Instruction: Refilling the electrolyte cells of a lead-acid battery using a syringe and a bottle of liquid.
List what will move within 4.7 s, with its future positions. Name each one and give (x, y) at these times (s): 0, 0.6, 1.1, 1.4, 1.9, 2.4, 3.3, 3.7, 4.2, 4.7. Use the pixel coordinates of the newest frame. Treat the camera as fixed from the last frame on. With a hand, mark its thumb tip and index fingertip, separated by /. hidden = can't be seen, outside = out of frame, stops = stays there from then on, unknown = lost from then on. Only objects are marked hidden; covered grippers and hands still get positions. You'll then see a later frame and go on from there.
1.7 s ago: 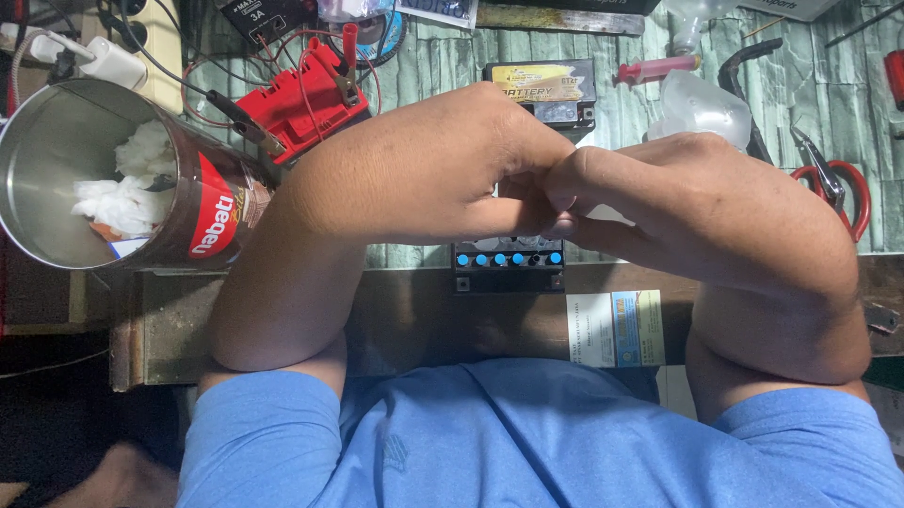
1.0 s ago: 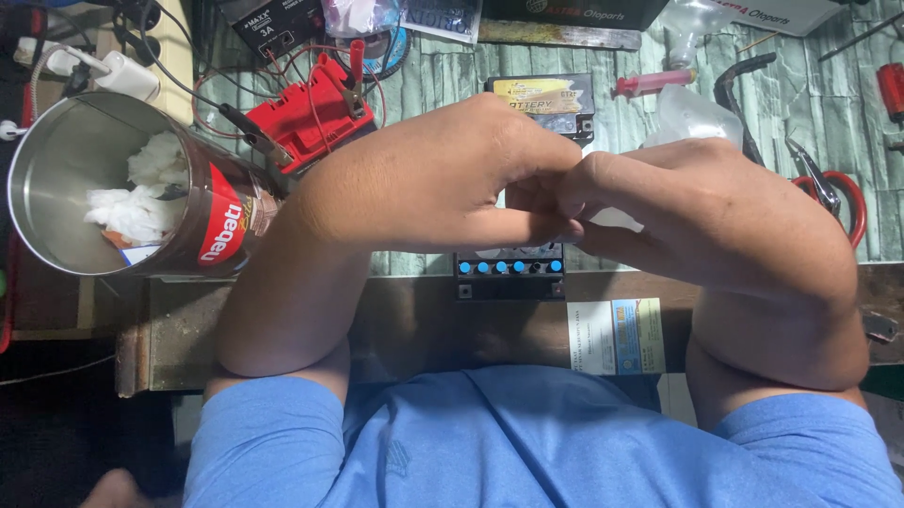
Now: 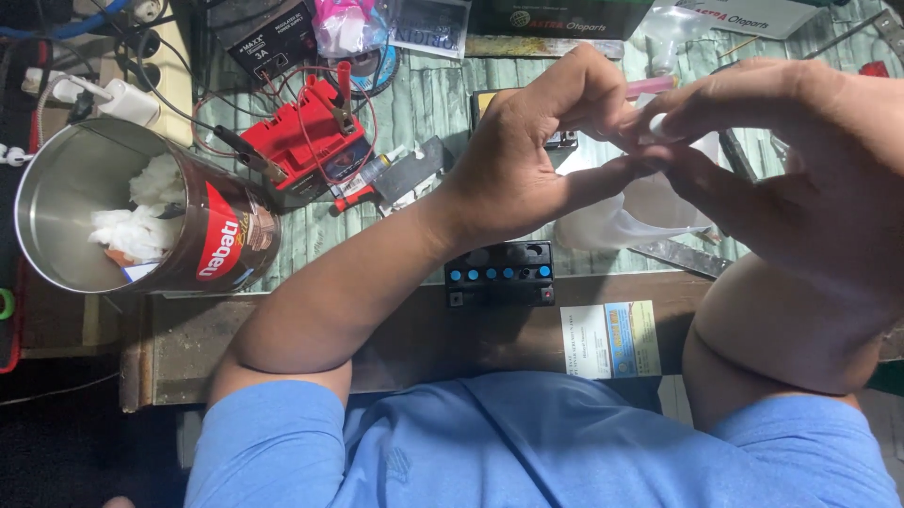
clear syringe with white plunger: (651, 133) (640, 143) (643, 144) (645, 143) (649, 141) (649, 142) (655, 144) (657, 145) (655, 145) (655, 183)
left hand: (657, 169)/(616, 130) (646, 177)/(641, 143) (650, 176)/(638, 157) (648, 170)/(642, 158) (644, 161)/(637, 161) (645, 165)/(627, 168) (648, 170)/(636, 170) (647, 176)/(638, 170) (645, 172)/(658, 131) (602, 215)/(594, 206)
right hand: (647, 156)/(678, 107) (643, 135)/(655, 123) (640, 141)/(644, 124) (644, 141)/(650, 121) (650, 141)/(660, 123) (650, 132)/(674, 109) (653, 121)/(695, 111) (659, 106)/(708, 99) (668, 168)/(697, 118) (634, 205)/(760, 129)

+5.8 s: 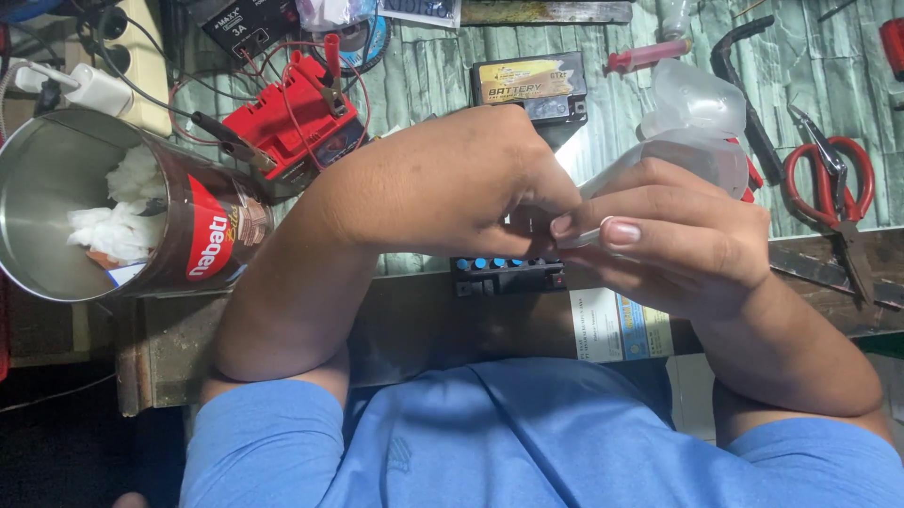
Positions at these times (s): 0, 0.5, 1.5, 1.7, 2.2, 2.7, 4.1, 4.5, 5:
clear syringe with white plunger: (576, 238) (573, 241) (552, 246) (554, 243) (663, 227) (736, 153) (701, 101) (704, 110) (706, 116)
left hand: (538, 239)/(544, 243) (543, 242)/(548, 250) (537, 237)/(522, 237) (537, 241)/(515, 234) (642, 240)/(649, 232) (720, 181)/(742, 144) (683, 143)/(691, 116) (687, 147)/(692, 124) (683, 155)/(692, 131)
right hand: (570, 258)/(612, 227) (574, 252)/(599, 232) (565, 265)/(563, 244) (571, 269)/(569, 241) (685, 252)/(708, 243) (739, 162)/(769, 158) (706, 82)/(756, 85) (718, 82)/(769, 80) (728, 77)/(786, 69)

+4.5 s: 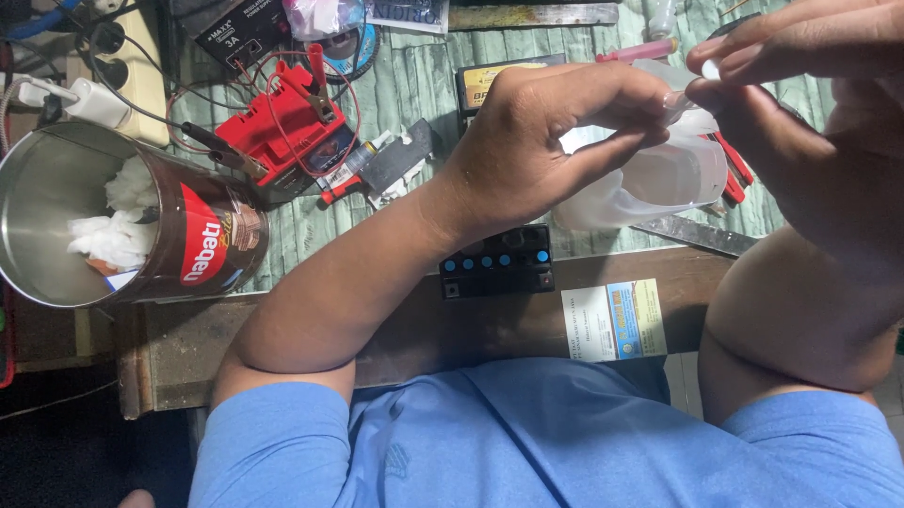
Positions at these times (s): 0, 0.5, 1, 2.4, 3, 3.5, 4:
clear syringe with white plunger: (679, 102) (683, 107) (685, 108) (716, 138) (667, 290) (619, 232) (581, 246)
left hand: (663, 138)/(666, 115) (659, 146)/(666, 121) (659, 145)/(662, 127) (694, 169)/(700, 132) (605, 294)/(616, 238) (482, 252)/(498, 187) (461, 246)/(508, 213)
right hand: (694, 74)/(743, 70) (706, 68)/(761, 59) (727, 75)/(773, 56) (713, 168)/(771, 105) (665, 274)/(710, 311) (645, 240)/(735, 241) (588, 258)/(654, 244)

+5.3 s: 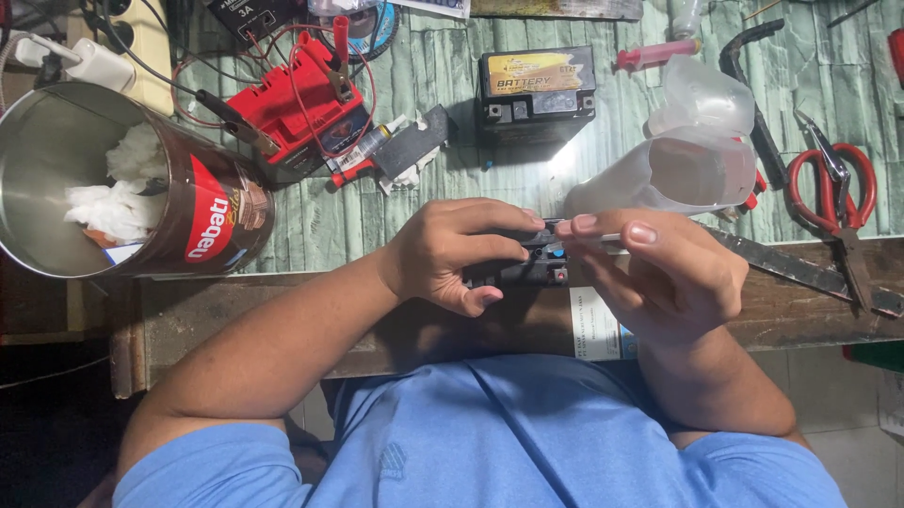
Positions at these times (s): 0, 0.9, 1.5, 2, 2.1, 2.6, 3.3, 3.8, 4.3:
clear syringe with white plunger: (590, 240) (568, 239) (801, 246) (751, 99) (748, 101) (720, 105) (727, 105) (726, 104) (722, 111)
left hand: (499, 296)/(522, 256) (502, 293)/(522, 256) (525, 252)/(524, 238) (742, 155)/(762, 84) (754, 143)/(770, 92) (711, 143)/(730, 104) (704, 141)/(718, 114) (695, 143)/(712, 111) (690, 145)/(711, 114)
right hand: (575, 246)/(635, 236) (563, 263)/(585, 249) (858, 238)/(901, 223) (791, 66)/(849, 59) (772, 72)/(833, 62) (706, 97)/(744, 85) (728, 101)/(763, 70) (718, 110)/(753, 66) (739, 95)/(761, 65)

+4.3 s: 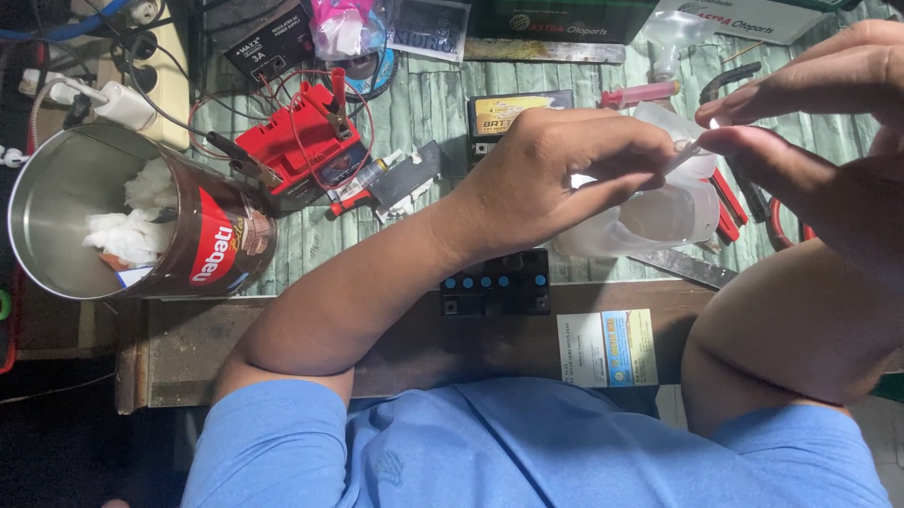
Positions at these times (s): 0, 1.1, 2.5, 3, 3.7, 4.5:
clear syringe with white plunger: (682, 150) (683, 155) (730, 239) (592, 253) (557, 258) (551, 257)
left hand: (653, 181)/(669, 153) (651, 180)/(660, 168) (687, 245)/(685, 226) (561, 271)/(573, 263) (528, 259)/(528, 271) (524, 257)/(523, 263)
right hand: (699, 136)/(718, 109) (724, 119)/(752, 96) (838, 237)/(811, 217) (653, 265)/(644, 237) (582, 264)/(577, 243) (577, 262)/(575, 262)

